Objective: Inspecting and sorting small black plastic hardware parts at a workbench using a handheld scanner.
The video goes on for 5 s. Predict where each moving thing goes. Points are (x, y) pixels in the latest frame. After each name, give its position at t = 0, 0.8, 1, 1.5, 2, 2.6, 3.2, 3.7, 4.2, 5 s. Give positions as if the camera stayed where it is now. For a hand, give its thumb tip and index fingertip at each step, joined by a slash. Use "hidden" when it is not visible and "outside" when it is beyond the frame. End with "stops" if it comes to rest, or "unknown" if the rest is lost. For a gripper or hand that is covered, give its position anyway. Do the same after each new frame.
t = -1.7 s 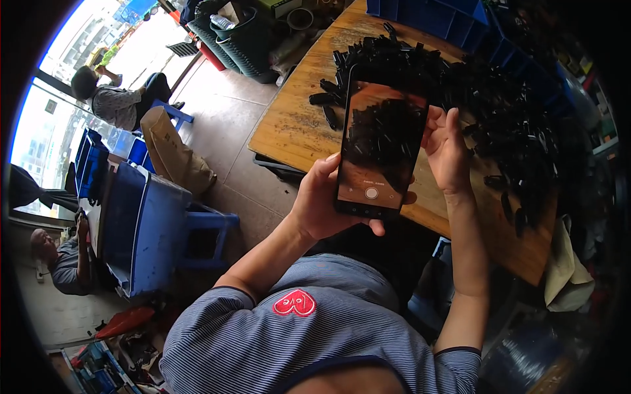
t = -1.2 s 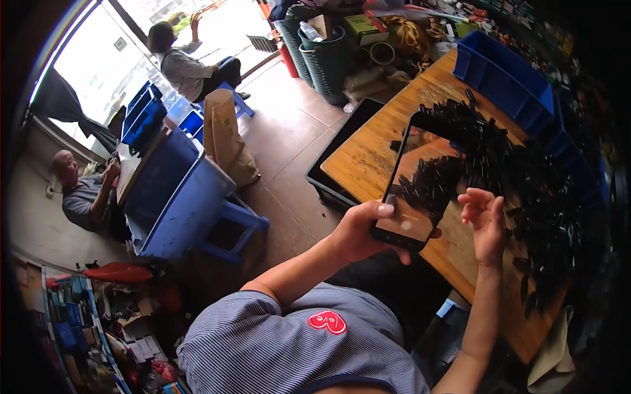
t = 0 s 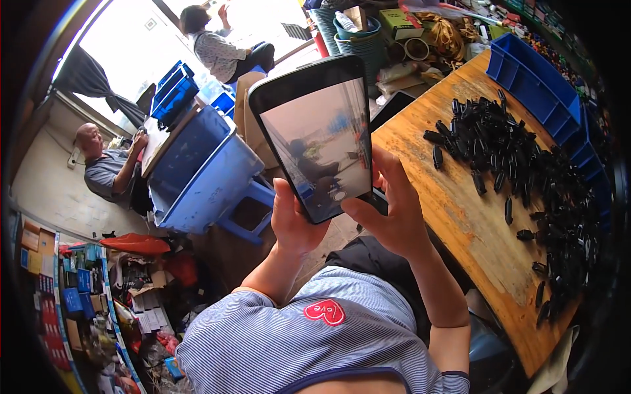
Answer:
black smartphone: (317, 138) (320, 140) (321, 141) (323, 138) (271, 177) (243, 200) (338, 165) (408, 139) (573, 246) (564, 260)
left hand: (252, 184)/(312, 144) (271, 190)/(319, 144) (273, 191)/(319, 144) (273, 189)/(322, 144) (249, 251)/(276, 174) (232, 266)/(245, 191) (320, 236)/(343, 151) (358, 189)/(387, 146) (540, 214)/(540, 251) (547, 250)/(541, 262)

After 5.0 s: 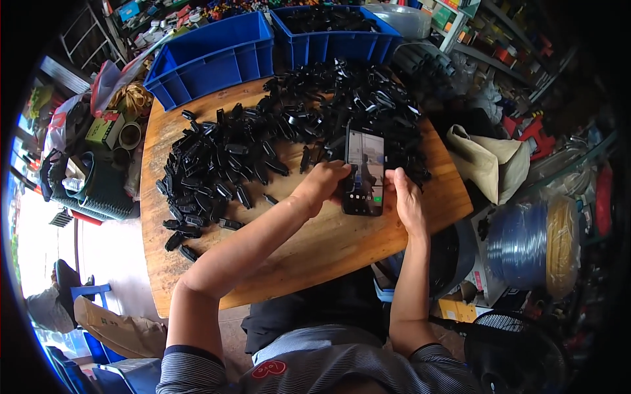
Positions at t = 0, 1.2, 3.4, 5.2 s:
black smartphone: (365, 171) (345, 151) (358, 177) (357, 165)
left hand: (349, 162)/(357, 172) (268, 170)/(276, 153) (202, 227)/(189, 199) (208, 249)/(206, 234)
right hand: (398, 169)/(385, 172) (336, 63)/(337, 63) (346, 208)/(385, 163) (301, 200)/(291, 189)

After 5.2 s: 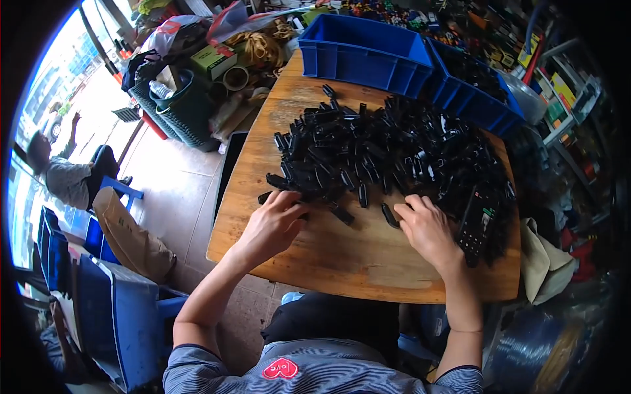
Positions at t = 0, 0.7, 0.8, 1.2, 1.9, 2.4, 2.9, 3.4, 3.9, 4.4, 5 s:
bunch of black plastic clips: hidden (377, 190) (380, 199) (387, 208) (375, 207) (377, 211) (342, 165) (356, 185) (368, 204) (364, 203) (332, 158)
black plastic clip piece: (389, 215) (408, 188) (406, 190) (411, 191) (391, 225) hidden hidden hidden hidden hidden hidden
black plastic clip piece: hidden hidden hidden hidden hidden hidden hidden (421, 183) (396, 206) (394, 216) hidden
left hand: (302, 220)/(309, 206) (377, 206)/(384, 176) (386, 210)/(390, 175) (385, 211)/(386, 203) (373, 213)/(379, 198) (387, 221)/(386, 201) (353, 175)/(353, 161) (376, 208)/(390, 199) (387, 214)/(386, 193) (378, 215)/(379, 195) (353, 176)/(356, 156)
right hand: (406, 222)/(403, 208) (409, 196)/(405, 183) (402, 197)/(396, 185) (411, 196)/(403, 192) (395, 208)/(380, 199) (384, 220)/(389, 187) (413, 202)/(419, 202) (430, 181)/(420, 180) (385, 213)/(381, 205) (400, 207)/(393, 202) (424, 197)/(425, 187)

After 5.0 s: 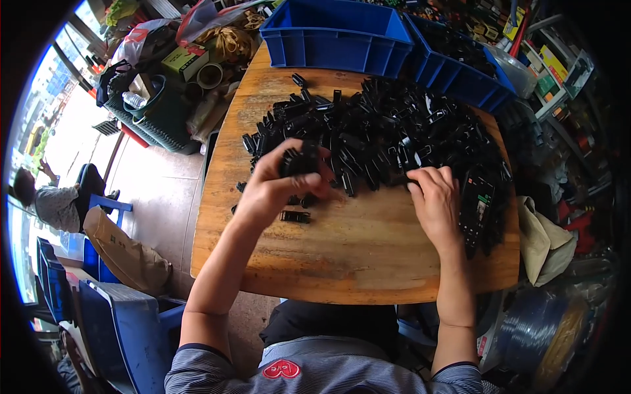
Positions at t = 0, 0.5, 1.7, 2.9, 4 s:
bunch of black plastic clips: (299, 163) (304, 190) (344, 215) (338, 193) (483, 63)
black plastic clip piece: hidden (401, 184) (380, 206) (368, 199) hidden
left hand: (323, 180)/(326, 157) (295, 195)/(307, 181) (355, 226)/(348, 206) (354, 200)/(362, 196) (502, 60)/(496, 62)
right hand: (409, 189)/(409, 178) (403, 191)/(407, 186) (387, 200)/(376, 192) (363, 209)/(356, 186) (417, 210)/(454, 169)

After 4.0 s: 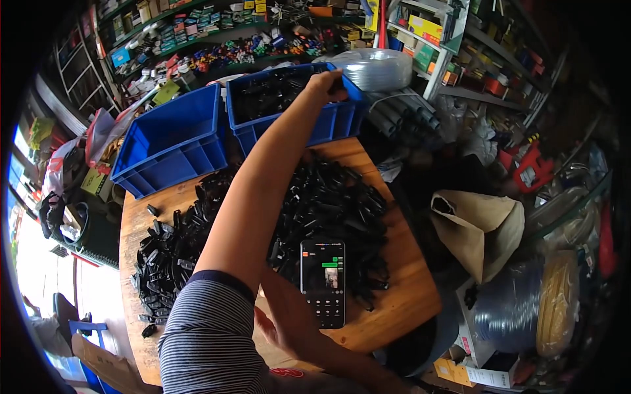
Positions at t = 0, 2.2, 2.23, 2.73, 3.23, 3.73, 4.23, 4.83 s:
bunch of black plastic clips: hidden (214, 310) (214, 311) (215, 321) (154, 293) (194, 303) (208, 318) (207, 320)
black plastic clip piece: hidden hidden hidden hidden (273, 270) (241, 303) (225, 312) (228, 324)
left hand: (354, 74)/(353, 79) (219, 317)/(218, 301) (219, 318)/(218, 301) (214, 325)/(228, 309) (163, 288)/(161, 288) (192, 304)/(193, 290) (220, 324)/(212, 308) (220, 327)/(212, 310)
right hand: (258, 304)/(270, 262) (221, 310)/(217, 301) (221, 311)/(218, 301) (213, 321)/(211, 309) (278, 275)/(277, 266) (247, 305)/(249, 298) (228, 312)/(224, 298) (224, 317)/(225, 313)

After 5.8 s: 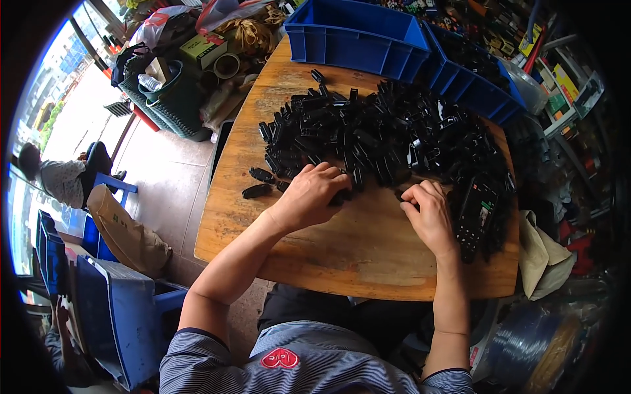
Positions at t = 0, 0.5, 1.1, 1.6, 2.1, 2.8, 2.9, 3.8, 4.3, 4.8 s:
bunch of black plastic clips: (339, 196) (310, 163) (331, 184) (340, 189) (351, 209) (354, 209) (357, 211) (274, 123) (306, 143) (443, 77)
black plastic clip piece: (402, 196) (398, 201) (386, 220) (399, 225) (394, 209) (386, 223) (386, 224) hidden hidden hidden
black plastic clip body: hidden (348, 212) (363, 213) (368, 219) (373, 208) hidden hidden hidden hidden hidden
black plastic clip piece: hidden hidden (422, 192) (422, 192) (422, 192) (422, 192) (422, 192) (422, 192) (422, 192) (402, 200)
left hand: (342, 202)/(345, 189) (311, 168)/(309, 155) (349, 198)/(345, 191) (359, 207)/(364, 202) (367, 221)/(377, 196) (368, 228)/(371, 205) (374, 231)/(377, 208) (287, 123)/(294, 104) (319, 144)/(325, 134) (445, 50)/(449, 66)
right hand: (407, 204)/(409, 197) (391, 203)/(392, 189) (371, 224)/(371, 207) (380, 228)/(379, 208) (405, 207)/(393, 201) (392, 208)/(373, 195) (394, 210)/(375, 194) (300, 310)/(297, 306) (374, 233)/(374, 224) (404, 209)/(403, 189)

